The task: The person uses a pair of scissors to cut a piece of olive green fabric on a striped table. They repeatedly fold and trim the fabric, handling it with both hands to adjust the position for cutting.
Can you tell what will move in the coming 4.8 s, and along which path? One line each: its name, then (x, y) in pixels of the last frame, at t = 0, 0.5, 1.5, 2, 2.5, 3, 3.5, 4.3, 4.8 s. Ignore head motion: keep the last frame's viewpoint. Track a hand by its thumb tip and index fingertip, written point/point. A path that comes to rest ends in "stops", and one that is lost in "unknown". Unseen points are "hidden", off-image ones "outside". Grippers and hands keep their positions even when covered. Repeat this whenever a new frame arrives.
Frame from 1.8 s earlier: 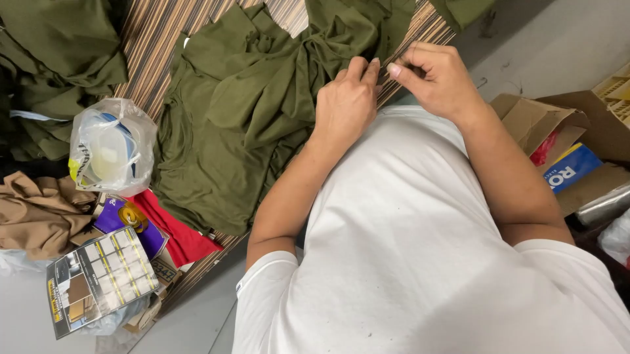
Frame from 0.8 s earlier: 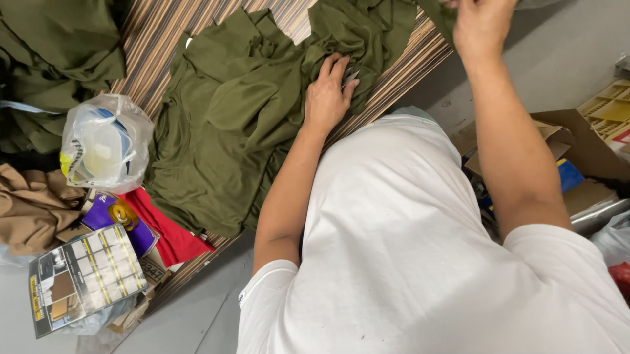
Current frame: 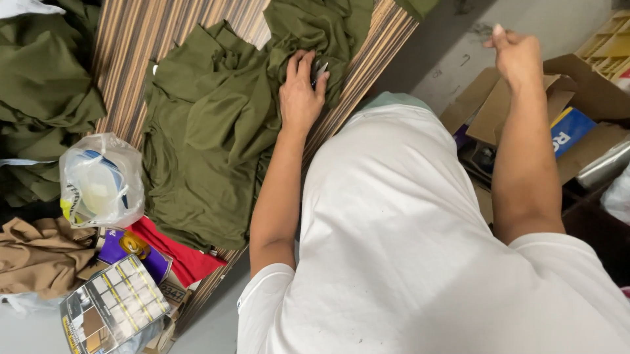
small blue thread snips: (319, 72) (304, 110) (294, 119) (278, 141) (268, 135) (269, 140) (262, 119) (317, 81) (317, 81)
olive green shirt: (241, 103) (240, 113) (242, 118) (253, 120) (240, 121) (246, 109) (255, 107) (256, 112) (254, 114)
left hand: (324, 71)/(313, 53) (310, 103)/(307, 99) (299, 99)/(292, 102) (288, 126)/(292, 134) (290, 120)/(290, 130) (286, 120)/(285, 132) (266, 99)/(256, 92) (328, 93)/(300, 70) (329, 92)/(301, 71)
right hand: (495, 24)/(484, 45) (451, 6)/(448, 6) (292, 41)/(298, 37) (331, 101)/(332, 40) (312, 105)/(297, 83) (345, 57)/(338, 71) (321, 67)/(335, 47) (333, 51)/(321, 60) (327, 53)/(315, 63)

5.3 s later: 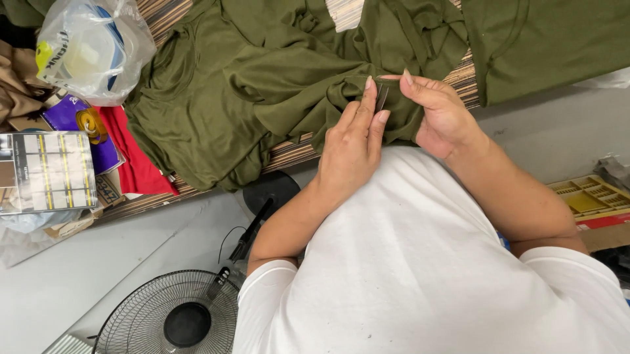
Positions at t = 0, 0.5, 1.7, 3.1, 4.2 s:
small blue thread snips: (381, 99) (382, 99) (351, 122) (337, 108) (333, 101)
left hand: (384, 115)/(375, 82) (385, 115)/(375, 81) (362, 129)/(343, 92) (345, 94)/(342, 101) (354, 94)/(354, 101)
right hand: (404, 79)/(384, 80) (405, 79)/(386, 79) (388, 99)/(388, 90) (378, 110)/(381, 103) (424, 88)/(419, 87)

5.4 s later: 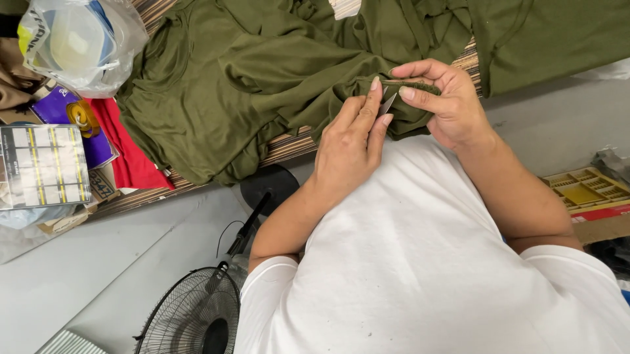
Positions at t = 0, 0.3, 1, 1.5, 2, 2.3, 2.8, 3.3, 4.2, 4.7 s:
small blue thread snips: (385, 106) (384, 106) (382, 99) (333, 111) (367, 90) (388, 101) (312, 119) (361, 127) (311, 119) (312, 111)
olive green shirt: (305, 84) (304, 84) (303, 82) (303, 74) (287, 70) (285, 74) (290, 73) (288, 77) (264, 76) (278, 69)
left hand: (385, 119)/(376, 82) (385, 118)/(375, 81) (384, 111)/(372, 77) (361, 101)/(331, 71) (373, 85)/(365, 87) (381, 107)/(380, 97) (329, 96)/(331, 93) (361, 121)/(367, 111) (327, 116)/(325, 112) (329, 106)/(333, 111)
right hand: (403, 92)/(398, 73) (401, 93)/(397, 74) (389, 97)/(391, 81) (386, 93)/(385, 76) (382, 98)/(381, 82) (373, 99)/(377, 95) (376, 94)/(381, 87) (355, 113)/(363, 110) (338, 124)/(342, 120) (335, 104)/(342, 99)

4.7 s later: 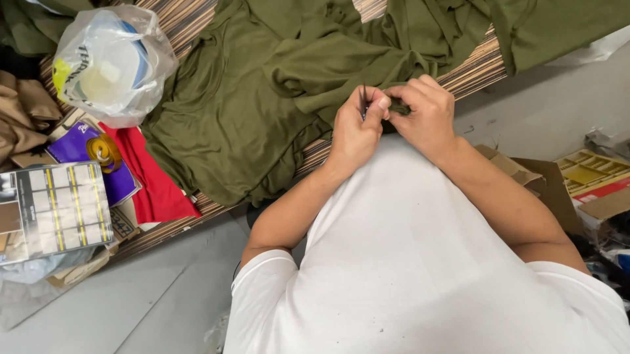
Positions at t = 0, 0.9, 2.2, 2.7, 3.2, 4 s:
small blue thread snips: (364, 108) (365, 101) hidden hidden (454, 111) (403, 91)
olive green shirt: (325, 74) (335, 81) (361, 91) (350, 88) (348, 82) (357, 80)
left hand: (382, 100)/(385, 105) (376, 96)/(369, 113) (425, 126)/(437, 87) (463, 137)/(487, 118) (452, 124)/(454, 100) (414, 96)/(409, 98)
right hand: (380, 102)/(388, 95) (444, 81)/(426, 84) unknown

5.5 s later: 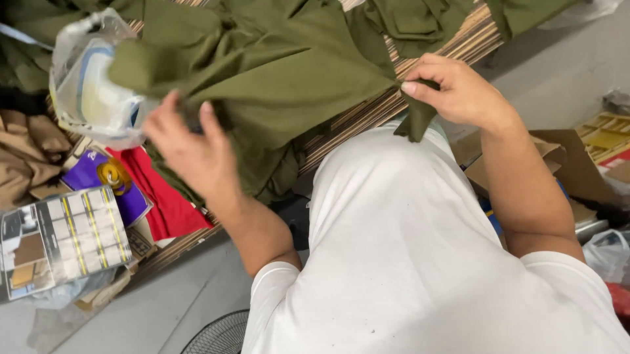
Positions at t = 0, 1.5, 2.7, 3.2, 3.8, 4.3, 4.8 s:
olive green shirt: (276, 74) (238, 83) (222, 98) (266, 94) (256, 105) (262, 107) (265, 107)
left hand: (204, 105)/(175, 94) (269, 210)/(280, 210) unknown
right hand: (406, 86)/(404, 90) outside outside (353, 37)/(350, 23) (376, 94)/(381, 89) (315, 31)/(312, 12) (365, 78)/(356, 67)

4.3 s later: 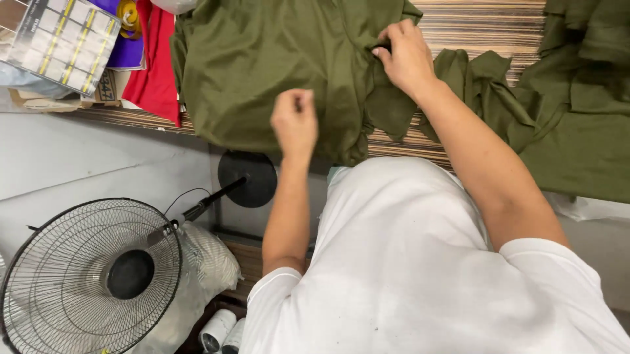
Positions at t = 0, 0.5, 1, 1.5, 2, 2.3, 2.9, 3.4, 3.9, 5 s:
small blue thread snips: hidden (343, 96) (339, 115) (335, 137) (330, 164) (315, 159) (289, 151) (274, 128) (258, 148) (283, 135)
olive green shirt: (290, 69) (291, 71) (288, 71) (290, 84) (279, 91) (272, 91) (267, 84) (261, 84) (263, 88) (273, 84)
left hand: (301, 95)/(301, 98) (357, 93)/(338, 96) (317, 103)/(315, 107) (352, 126)/(351, 123) (349, 149)/(347, 155) (303, 144)/(303, 150) (293, 119)/(292, 125) (293, 132)/(290, 119) (280, 105)/(272, 121) (286, 91)/(285, 95)
right hand: (375, 51)/(385, 35) (378, 116)/(379, 103) (380, 77)/(393, 66) (377, 102)/(379, 104) (348, 143)/(348, 135) (356, 119)/(350, 114) (355, 116)/(355, 111) (357, 89)/(352, 81) (360, 90)/(329, 77) (357, 89)/(334, 75)

